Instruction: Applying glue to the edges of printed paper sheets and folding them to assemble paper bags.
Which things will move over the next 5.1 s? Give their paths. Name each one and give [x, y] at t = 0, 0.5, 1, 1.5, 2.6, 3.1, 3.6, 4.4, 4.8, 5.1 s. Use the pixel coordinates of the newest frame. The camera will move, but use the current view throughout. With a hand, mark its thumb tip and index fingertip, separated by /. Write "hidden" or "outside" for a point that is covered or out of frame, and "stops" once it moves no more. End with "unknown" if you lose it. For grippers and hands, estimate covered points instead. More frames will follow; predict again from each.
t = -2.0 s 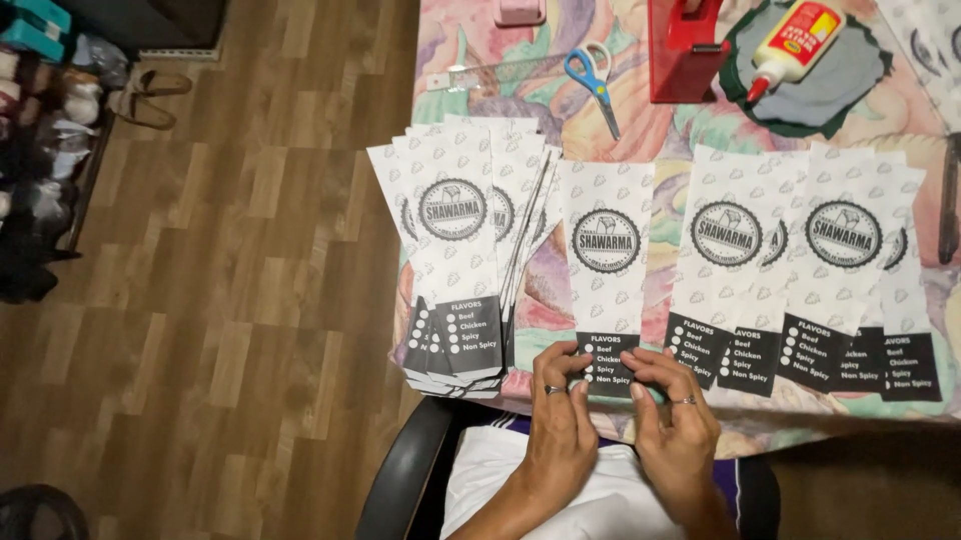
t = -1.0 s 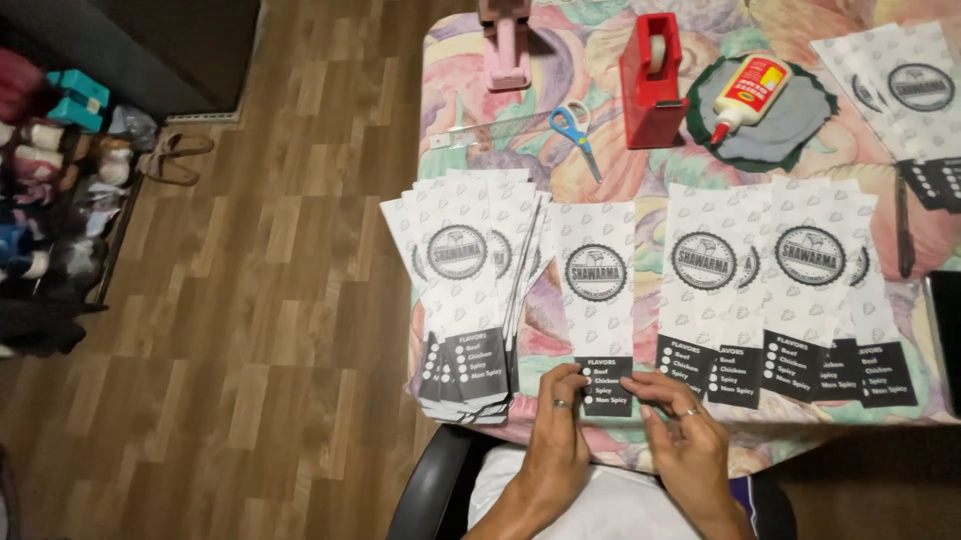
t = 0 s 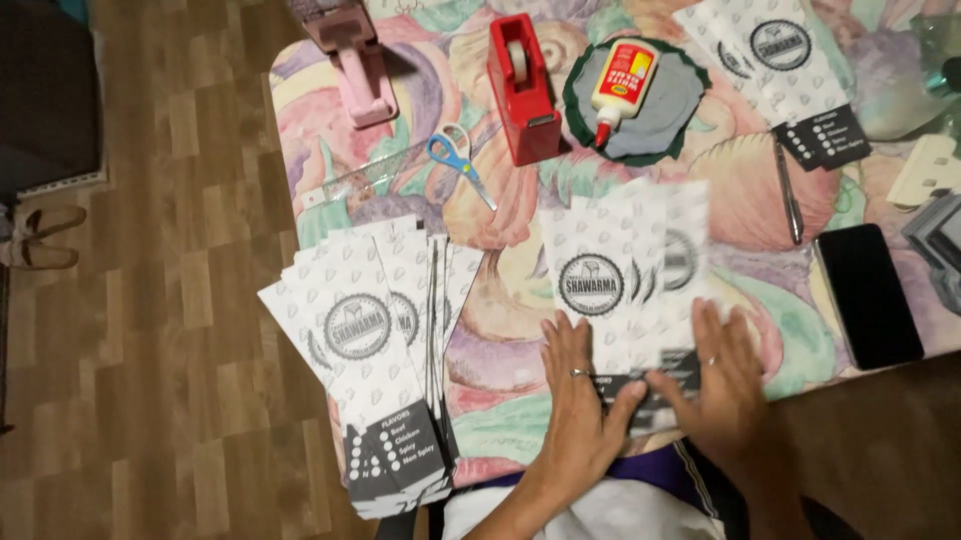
stack of shawarma paper bags: [638, 300] [637, 317] [637, 317] [637, 317] [629, 316] [617, 319] [618, 327] [606, 290] [589, 305] [612, 310]
left hand: [639, 384]/[580, 320] [658, 130]/[651, 102] [651, 156]/[651, 147] [657, 128]/[663, 120] [593, 318]/[579, 302] [615, 345]/[564, 312] [610, 346]/[563, 316] [568, 320]/[588, 266] [555, 302]/[563, 257] [599, 316]/[587, 250]
right hand: [651, 378]/[700, 307] [673, 127]/[680, 87] [667, 118]/[670, 109] [671, 130]/[671, 100] [667, 323]/[696, 300] [619, 313]/[665, 292] [621, 333]/[664, 254] [693, 318]/[694, 302] [669, 422]/[717, 304] [658, 374]/[726, 330]

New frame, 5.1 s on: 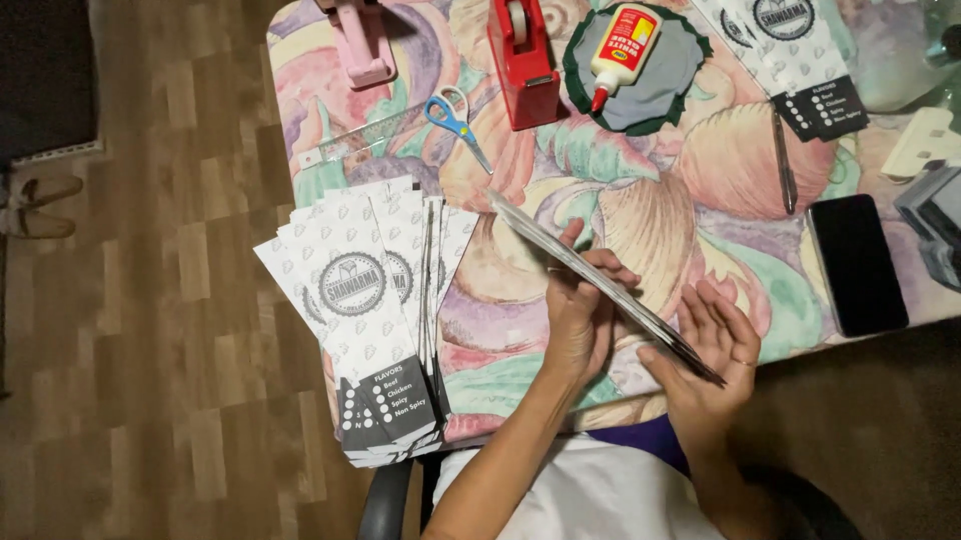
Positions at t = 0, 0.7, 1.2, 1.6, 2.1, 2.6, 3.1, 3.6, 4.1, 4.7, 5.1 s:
stack of shawarma paper bags: [604, 285] [609, 309] [630, 303] [633, 301] [629, 303] [786, 458] [663, 408] [686, 389] [714, 375] [605, 305] [665, 263]
left hand: [589, 285]/[581, 224] [531, 298]/[527, 274] [580, 315]/[529, 256] [571, 309]/[524, 259] [554, 309]/[527, 287] [849, 485]/[815, 411] [599, 364]/[605, 368] [686, 388]/[663, 324] [720, 364]/[706, 373] [529, 310]/[511, 263] [483, 286]/[477, 270]
right hand: [646, 347]/[714, 304] [727, 301]/[739, 302] [820, 335]/[768, 261] [767, 314]/[768, 284] [720, 320]/[731, 308] [800, 438]/[837, 381] [818, 429]/[797, 403] [715, 376]/[714, 375] [691, 390]/[701, 343] [694, 325]/[702, 300] [752, 267]/[760, 253]

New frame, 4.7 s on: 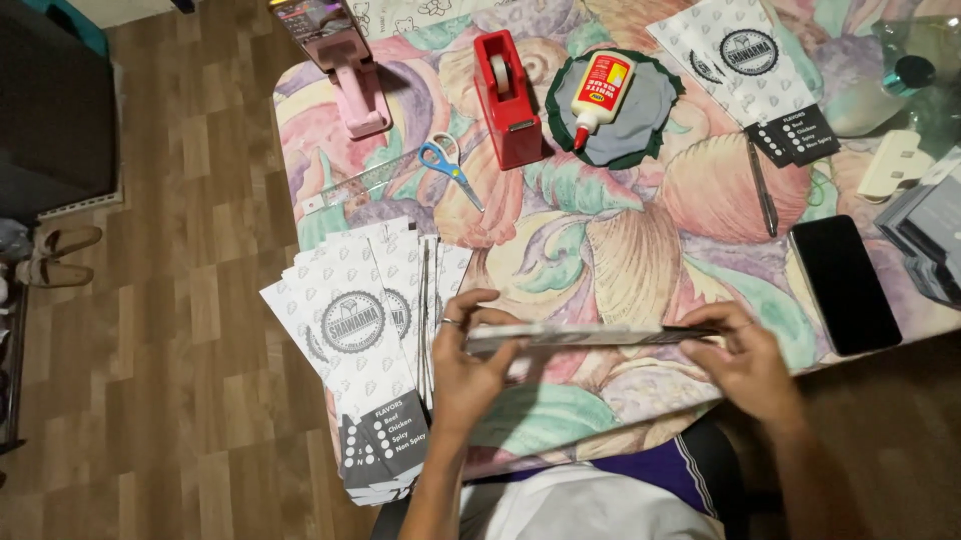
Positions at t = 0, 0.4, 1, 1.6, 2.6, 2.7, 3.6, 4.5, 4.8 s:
stack of shawarma paper bags: [586, 336] [648, 291] [751, 70] hidden [792, 145] stops
shawarma paper bag: [365, 351] [365, 351] [365, 351] [384, 346] [603, 281] [606, 280] [596, 291] [601, 292] [693, 267]
shawarma paper bag: hidden hidden hidden hidden [489, 327] [489, 327] [489, 327] [491, 328] [569, 312]
left hand: [519, 343]/[498, 298] [474, 321]/[468, 306] [319, 414]/[340, 476] [414, 400]/[379, 359] [611, 419]/[606, 384] [621, 426]/[608, 384] [632, 407]/[625, 407] [543, 428]/[533, 365] [595, 423]/[615, 354]
right hand: [684, 350]/[689, 325] [736, 291]/[742, 277] [831, 105]/[888, 91] [652, 300]/[652, 290] [609, 413]/[603, 392] [606, 422]/[605, 393] [638, 404]/[643, 399] [637, 412]/[625, 385] [726, 380]/[710, 358]

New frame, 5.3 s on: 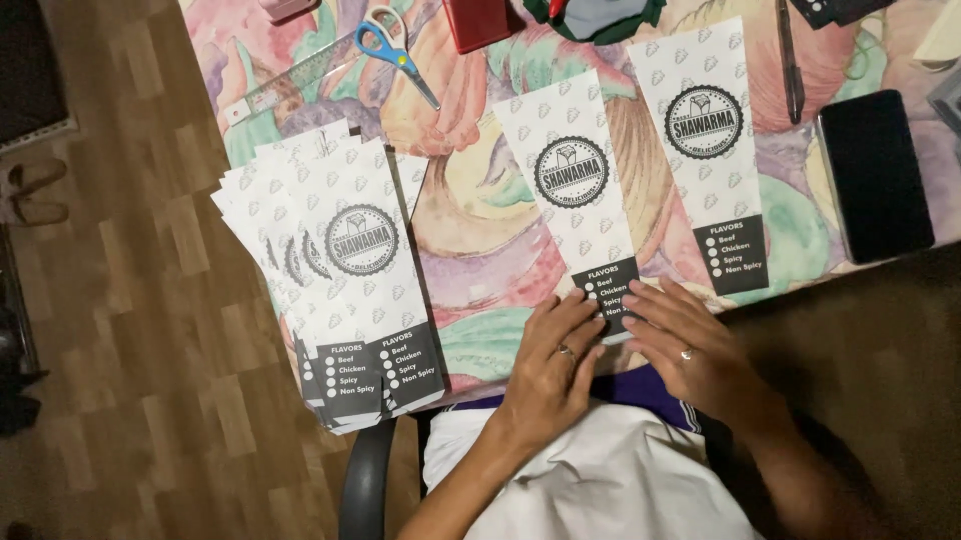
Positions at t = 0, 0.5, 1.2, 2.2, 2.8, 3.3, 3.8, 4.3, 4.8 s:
shawarma paper bag: [712, 153] [712, 153] [712, 153] [754, 141] [748, 148] stops
shawarma paper bag: [580, 204] [584, 203] [588, 204] [678, 166] stops
shawarma paper bag: [372, 272] [372, 272] [372, 272] [372, 272] [372, 272] [504, 239] [525, 212] [529, 221] [529, 219]
left hand: [598, 346]/[602, 322] [623, 342]/[614, 335] [607, 333]/[616, 325] [700, 306]/[715, 253] [554, 306]/[559, 260] [524, 330]/[526, 253] [575, 361]/[568, 333] [575, 363]/[566, 349] [563, 340]/[565, 334]
right hand: [628, 344]/[624, 328] [627, 337]/[630, 334] [636, 317]/[637, 316] [775, 276]/[770, 247] [789, 282]/[789, 263] [644, 315]/[634, 297] [581, 354]/[571, 321] [596, 352]/[590, 344] [584, 334]/[594, 337]

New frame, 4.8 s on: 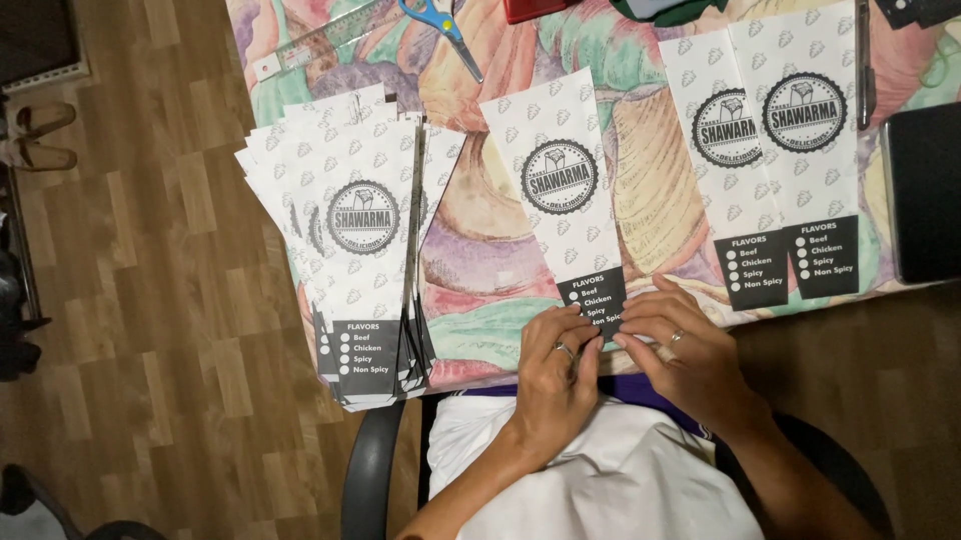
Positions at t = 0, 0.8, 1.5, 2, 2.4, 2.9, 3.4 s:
shawarma paper bag: [568, 208] [627, 191] [667, 179] stops
shawarma paper bag: [363, 251] [363, 251] [363, 251] [450, 232] [537, 203] [550, 206] [549, 211]
left hand: [595, 337]/[597, 331] [641, 321]/[649, 281] [591, 292]/[603, 243] [440, 310]/[440, 234] [569, 263]/[538, 213] [585, 356]/[575, 334] [574, 347]/[573, 345]
right hand: [615, 332]/[626, 337] [759, 302]/[753, 284] [791, 302]/[791, 274] [762, 301]/[769, 274] [624, 331]/[619, 304] [590, 353]/[579, 327] [594, 345]/[595, 338]

